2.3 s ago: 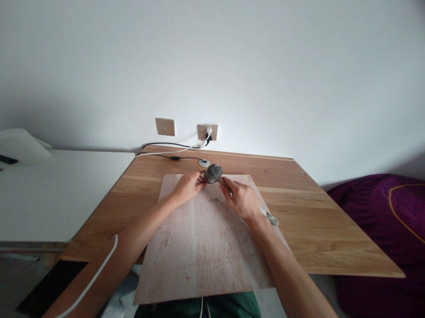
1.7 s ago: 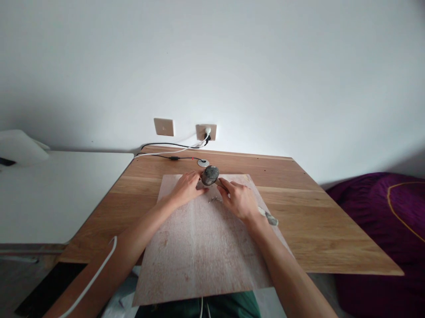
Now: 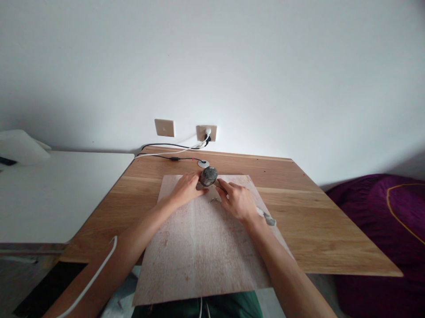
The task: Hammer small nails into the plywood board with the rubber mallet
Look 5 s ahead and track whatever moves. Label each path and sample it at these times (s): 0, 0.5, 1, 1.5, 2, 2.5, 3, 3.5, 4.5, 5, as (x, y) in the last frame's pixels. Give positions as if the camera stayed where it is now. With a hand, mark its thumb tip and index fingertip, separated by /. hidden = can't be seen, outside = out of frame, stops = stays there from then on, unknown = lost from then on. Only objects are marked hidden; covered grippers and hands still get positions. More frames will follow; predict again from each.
rubber mallet with dark head: (209, 177) (209, 177) (209, 177) (211, 174) (211, 174) (212, 176) (226, 173) stops
small metal nail: (211, 201) (211, 201) (211, 201) (211, 201) (211, 201) (211, 201) hidden hidden (212, 180) (213, 183)
left hand: (205, 190)/(207, 174) (205, 189)/(207, 175) (205, 188)/(207, 175) (202, 186)/(206, 177) (200, 187)/(206, 177) (205, 190)/(207, 173) (212, 199)/(216, 193) (211, 194)/(213, 195) (211, 181)/(210, 181) (213, 183)/(211, 184)
right hand: (218, 189)/(216, 183) (218, 189)/(216, 183) (218, 189)/(216, 183) (220, 187)/(218, 180) (220, 187)/(218, 180) (222, 187)/(219, 185) (233, 183)/(233, 184) stops

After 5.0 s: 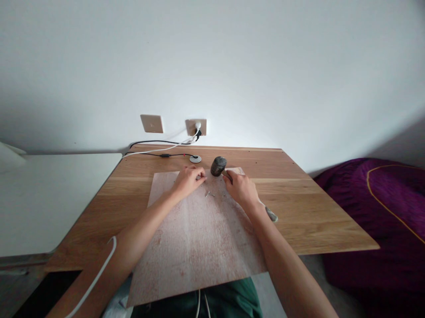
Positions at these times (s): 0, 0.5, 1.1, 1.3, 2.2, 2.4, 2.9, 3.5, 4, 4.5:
rubber mallet with dark head: (218, 166) (218, 166) (218, 166) (217, 167) (209, 169) (213, 164) (210, 166) (208, 170) (210, 167) (208, 170)
left hand: (205, 178)/(203, 179) (205, 179)/(203, 180) (204, 180)/(204, 180) (203, 180)/(206, 177) (203, 181)/(202, 169) (203, 181)/(203, 168) (202, 181)/(205, 164) (204, 181)/(204, 166) (203, 181)/(205, 173) (204, 182)/(204, 163)
right hand: (226, 177)/(226, 178) (226, 177)/(226, 178) (225, 177)/(225, 177) (225, 177)/(225, 178) (219, 179)/(217, 178) (222, 176)/(220, 174) (220, 178)/(217, 175) stops

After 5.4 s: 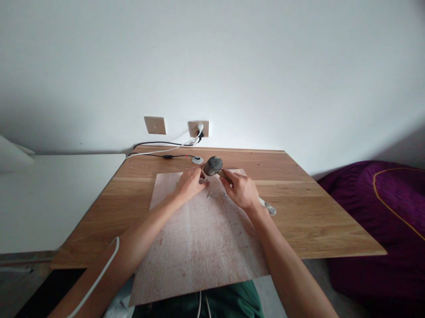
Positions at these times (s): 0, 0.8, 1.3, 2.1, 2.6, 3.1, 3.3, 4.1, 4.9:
left hand: (206, 183)/(206, 173) (204, 181)/(206, 158) (209, 185)/(208, 162) (206, 181)/(207, 170) (204, 181)/(207, 175) (206, 180)/(207, 171) (205, 180)/(208, 173) (207, 183)/(207, 165) (207, 185)/(206, 161)

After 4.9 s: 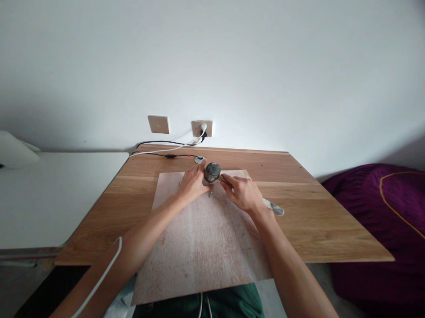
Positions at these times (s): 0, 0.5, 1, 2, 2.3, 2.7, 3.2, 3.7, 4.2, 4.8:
rubber mallet with dark head: (212, 172) (223, 167) (225, 168) (244, 167) (238, 168) (238, 169) (237, 169) (237, 169) (225, 168) (227, 169)
small metal nail: (210, 194) (210, 194) (212, 186) (215, 172) (215, 175) (216, 178) hidden hidden hidden (215, 176)
left hand: (210, 185)/(210, 161) (208, 182)/(209, 162) (210, 192)/(216, 192) (214, 177)/(214, 179) (214, 179)/(215, 180) (214, 181)/(215, 183) (217, 182)/(217, 182) (215, 181)/(219, 174) (215, 182)/(217, 169) (213, 181)/(218, 168)
right hand: (223, 183)/(221, 179) (231, 179)/(230, 180) (232, 179)/(232, 181) (250, 177)/(247, 181) (244, 181)/(246, 182) (244, 181)/(245, 183) (244, 182)/(246, 184) (243, 182)/(246, 184) (234, 182)/(233, 179) (234, 182)/(233, 176)

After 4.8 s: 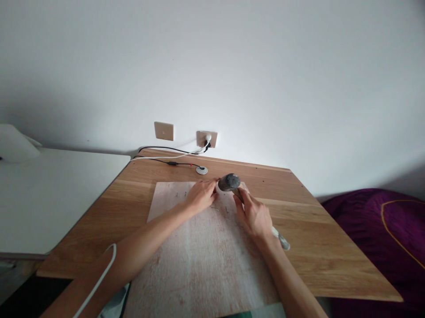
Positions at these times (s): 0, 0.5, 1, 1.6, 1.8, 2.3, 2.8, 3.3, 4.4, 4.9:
rubber mallet with dark head: (229, 183) (224, 186) (224, 186) (227, 183) (226, 184) (225, 186) (230, 182) (226, 183) (224, 187) (239, 183)
left hand: (214, 194)/(220, 181) (213, 195)/(221, 178) (217, 198)/(221, 181) (214, 193)/(220, 178) (213, 193)/(220, 179) (216, 196)/(221, 175) (214, 193)/(220, 178) (212, 192)/(220, 180) (223, 203)/(222, 174) (217, 212)/(225, 216)
right hand: (236, 198)/(235, 191) (233, 201)/(231, 193) (233, 201)/(230, 193) (236, 198)/(234, 189) (234, 198)/(233, 190) (233, 200)/(231, 192) (237, 196)/(236, 187) (235, 198)/(233, 190) (233, 200)/(230, 193) (245, 196)/(245, 193)

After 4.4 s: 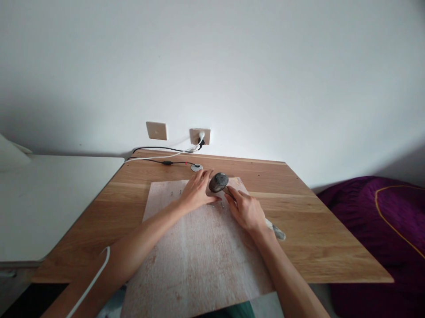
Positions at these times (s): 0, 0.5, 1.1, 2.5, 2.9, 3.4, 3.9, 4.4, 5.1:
rubber mallet with dark head: (218, 183) (234, 179) (235, 179) (235, 178) (233, 177) (229, 180) (229, 181) (231, 178) (232, 177)
left hand: (219, 199)/(216, 170) (212, 209)/(220, 212) (220, 184)/(224, 186) (220, 189)/(225, 185) (220, 190)/(224, 181) stops
right hand: (228, 196)/(225, 189) (240, 191)/(240, 188) (242, 191)/(242, 189) (242, 191)/(241, 188) (240, 192)/(238, 186) stops

